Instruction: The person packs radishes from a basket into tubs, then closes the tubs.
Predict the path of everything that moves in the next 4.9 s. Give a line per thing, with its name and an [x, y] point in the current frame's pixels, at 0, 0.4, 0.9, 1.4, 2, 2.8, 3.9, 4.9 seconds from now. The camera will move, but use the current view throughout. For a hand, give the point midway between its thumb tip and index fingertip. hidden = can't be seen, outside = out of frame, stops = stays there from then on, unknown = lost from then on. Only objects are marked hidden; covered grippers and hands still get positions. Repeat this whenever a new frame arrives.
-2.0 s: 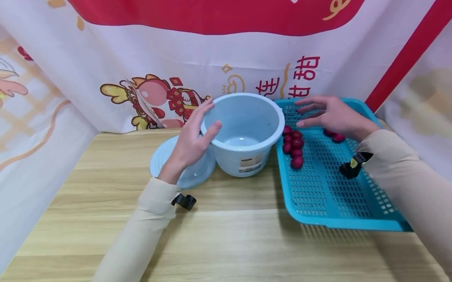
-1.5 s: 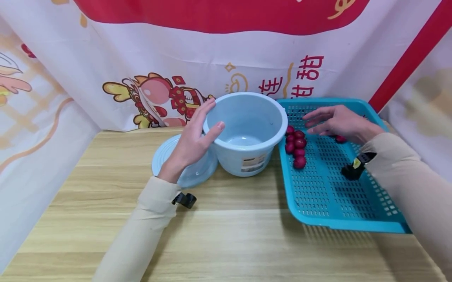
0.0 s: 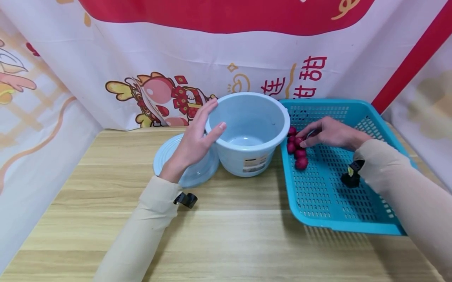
red radish: [299, 142] [299, 127] [289, 100] [268, 94] [257, 101] [255, 108] hidden [260, 143]
right hand: [295, 140] [294, 126] [284, 99] [264, 93] [254, 101] [253, 108] [253, 111] [288, 97]

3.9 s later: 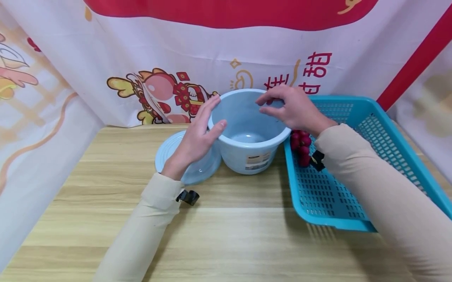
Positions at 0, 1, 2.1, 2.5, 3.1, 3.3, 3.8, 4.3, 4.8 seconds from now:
red radish: [306, 141] [306, 141] [305, 141] [305, 140] [306, 135] [306, 129] [302, 113] [298, 91] [282, 87]
right hand: [256, 108] [292, 94] [302, 135] [301, 138] [301, 132] [301, 127] [299, 110] [296, 87] [279, 85]

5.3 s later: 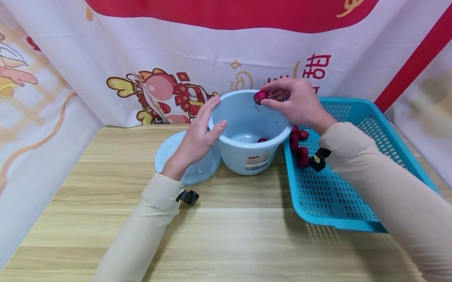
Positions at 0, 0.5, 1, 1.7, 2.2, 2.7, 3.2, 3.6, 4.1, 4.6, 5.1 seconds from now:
red radish: [261, 97] [258, 102] [257, 105] [257, 107] hidden hidden hidden hidden hidden hidden hidden
right hand: [258, 96] [256, 101] [256, 105] [256, 107] [256, 107] [256, 107] [268, 95] [296, 91] [299, 107] [299, 118] [298, 129]

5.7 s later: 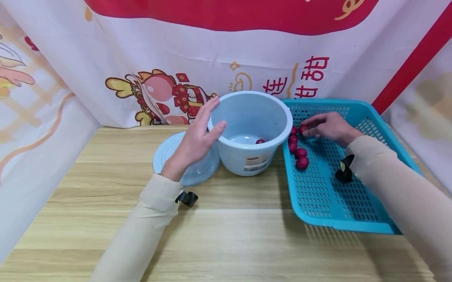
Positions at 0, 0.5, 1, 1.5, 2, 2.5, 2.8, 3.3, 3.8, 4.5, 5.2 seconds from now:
red radish: [303, 130] [302, 115] [299, 101] [284, 91] [262, 98] [258, 103] [258, 106] [257, 107] [257, 108] hidden hidden
right hand: [298, 128] [297, 113] [295, 97] [280, 88] [258, 98] [255, 103] [253, 106] [253, 107] [252, 107] [261, 100] [295, 107]

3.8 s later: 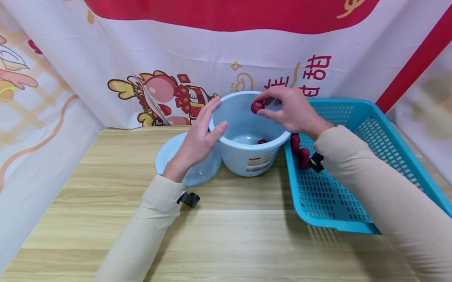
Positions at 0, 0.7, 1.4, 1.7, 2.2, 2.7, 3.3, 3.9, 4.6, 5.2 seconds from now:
red radish: [304, 153] [304, 153] [304, 153] [304, 153] [304, 153] [303, 153] [306, 145] [306, 119] [299, 96] [282, 90]
right hand: [253, 107] [262, 100] [297, 106] [298, 122] [299, 141] [297, 148] [302, 142] [302, 116] [297, 90] [280, 86]

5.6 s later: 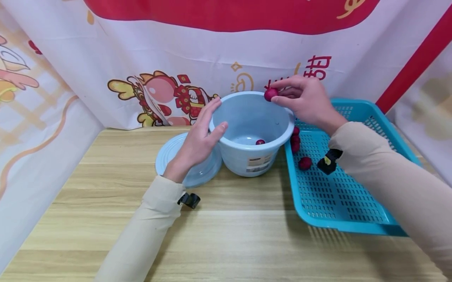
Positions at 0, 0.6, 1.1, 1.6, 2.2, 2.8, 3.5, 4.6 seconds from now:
red radish: [271, 94] [262, 101] [261, 104] [262, 105] [251, 143] hidden hidden hidden
right hand: [267, 92] [258, 102] [258, 105] [258, 106] [259, 106] [272, 100] [301, 115] [298, 157]

